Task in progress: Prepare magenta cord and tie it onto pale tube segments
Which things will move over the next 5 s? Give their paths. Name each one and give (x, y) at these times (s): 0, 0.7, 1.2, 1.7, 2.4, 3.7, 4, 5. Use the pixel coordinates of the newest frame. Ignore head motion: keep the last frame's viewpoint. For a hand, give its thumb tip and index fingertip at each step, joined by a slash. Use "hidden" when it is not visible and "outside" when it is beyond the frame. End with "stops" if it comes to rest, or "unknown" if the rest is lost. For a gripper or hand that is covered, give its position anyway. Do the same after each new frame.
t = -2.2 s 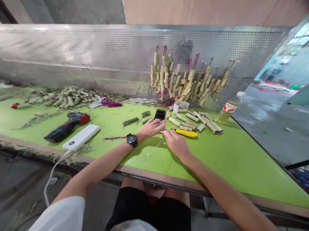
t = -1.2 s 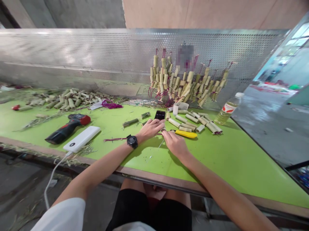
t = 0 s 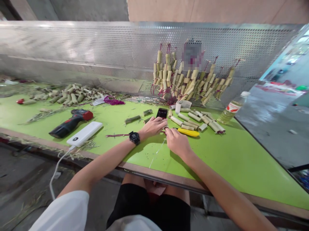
thin threading wire: (157, 153) (159, 150) (162, 151) (164, 151) (162, 151) (174, 156) (180, 160) (165, 155)
left hand: (163, 128)/(166, 125) (164, 127)/(166, 125) (163, 127)/(167, 124) (163, 127)/(167, 125) (164, 128)/(167, 126) (162, 126)/(166, 119) (161, 125)/(166, 117) (163, 118)/(162, 121)

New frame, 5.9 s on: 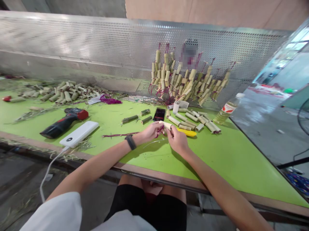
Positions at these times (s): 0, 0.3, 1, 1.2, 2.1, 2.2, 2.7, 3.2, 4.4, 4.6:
long pale tube segment: (166, 125) (166, 125) (167, 126) (167, 127) (166, 129) (166, 129) (163, 126) (163, 119) (168, 119) (168, 119)
thin threading wire: (155, 142) (155, 144) (161, 147) (161, 148) (161, 152) (162, 152) (166, 154) hidden hidden hidden
right hand: (166, 130)/(166, 131) (166, 130)/(168, 131) (166, 131)/(167, 131) (167, 131)/(167, 132) (168, 135)/(168, 136) (167, 135)/(168, 136) (170, 132)/(171, 134) (170, 131)/(170, 136) (164, 133)/(163, 138) (164, 134)/(165, 140)

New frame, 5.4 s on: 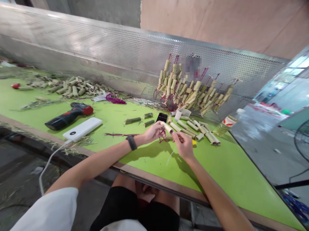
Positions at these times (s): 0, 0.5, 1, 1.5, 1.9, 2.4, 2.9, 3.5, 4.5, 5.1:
long pale tube segment: (168, 128) (166, 125) (168, 127) (169, 128) (169, 128) (168, 128) (165, 124) (166, 126) (167, 129) (178, 126)
thin threading wire: (171, 155) hidden hidden hidden hidden hidden (203, 141) hidden hidden hidden
right hand: (172, 133)/(170, 139) (173, 133)/(171, 135) (177, 130)/(177, 135) (179, 129)/(179, 134) (178, 130)/(179, 136) (178, 131)/(179, 138) (179, 132)/(180, 137) (173, 133)/(176, 140) (181, 129)/(177, 131) (178, 129)/(174, 132)

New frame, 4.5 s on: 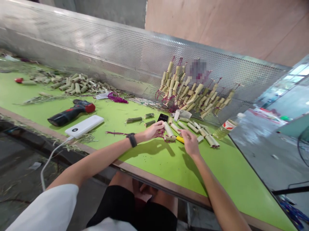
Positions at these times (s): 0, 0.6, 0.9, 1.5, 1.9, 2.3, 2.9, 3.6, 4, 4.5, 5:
long pale tube segment: (168, 130) (179, 127) (185, 127) (183, 128) (190, 126) (187, 127) (180, 129) (172, 132) (168, 133) (182, 128) (188, 125)
short pale tube segment: (169, 139) (169, 139) (169, 139) (172, 162) (167, 141) (170, 131) stops
magenta cord: (160, 135) (159, 136) (158, 135) (156, 134) (164, 131) (159, 125) (147, 125) (162, 137) (161, 139) (151, 130) (157, 136)
left hand: (167, 125)/(164, 126) (163, 123)/(161, 121) (155, 124)/(155, 123) (175, 170)/(176, 160) (166, 143)/(167, 141) (169, 133)/(164, 135) (161, 118)/(154, 126) (168, 126)/(169, 129) (170, 131)/(167, 136) (132, 122)/(132, 122) unknown
right hand: (181, 130)/(178, 132) (178, 131)/(174, 133) (185, 128)/(179, 128) (182, 129)/(179, 131) (188, 128)/(186, 129) (185, 129)/(184, 129) (178, 132)/(176, 130) (171, 135)/(170, 133) (169, 136)/(169, 136) (182, 130)/(182, 130) (189, 128)/(188, 129)

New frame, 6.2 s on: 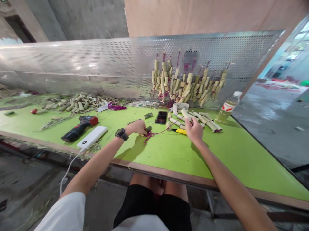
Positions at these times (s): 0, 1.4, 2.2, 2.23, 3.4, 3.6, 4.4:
long pale tube segment: (186, 116) (166, 125) (168, 124) (168, 124) (164, 122) (164, 125) (165, 125)
magenta cord: (163, 131) (171, 131) (169, 132) (169, 132) (160, 126) (158, 128) (157, 129)
magenta cord bundle: (148, 136) (143, 129) stops
left hand: (146, 133)/(142, 133) (165, 118)/(169, 126) (170, 125)/(168, 121) (171, 126)/(168, 121) (168, 126)/(169, 123) (167, 126)/(169, 124) (164, 126)/(167, 124)
right hand: (187, 118)/(187, 119) (172, 127)/(172, 132) (191, 118)/(182, 131) (192, 118)/(183, 130) (177, 123)/(178, 125) (174, 127)/(173, 129) (173, 129)/(171, 129)

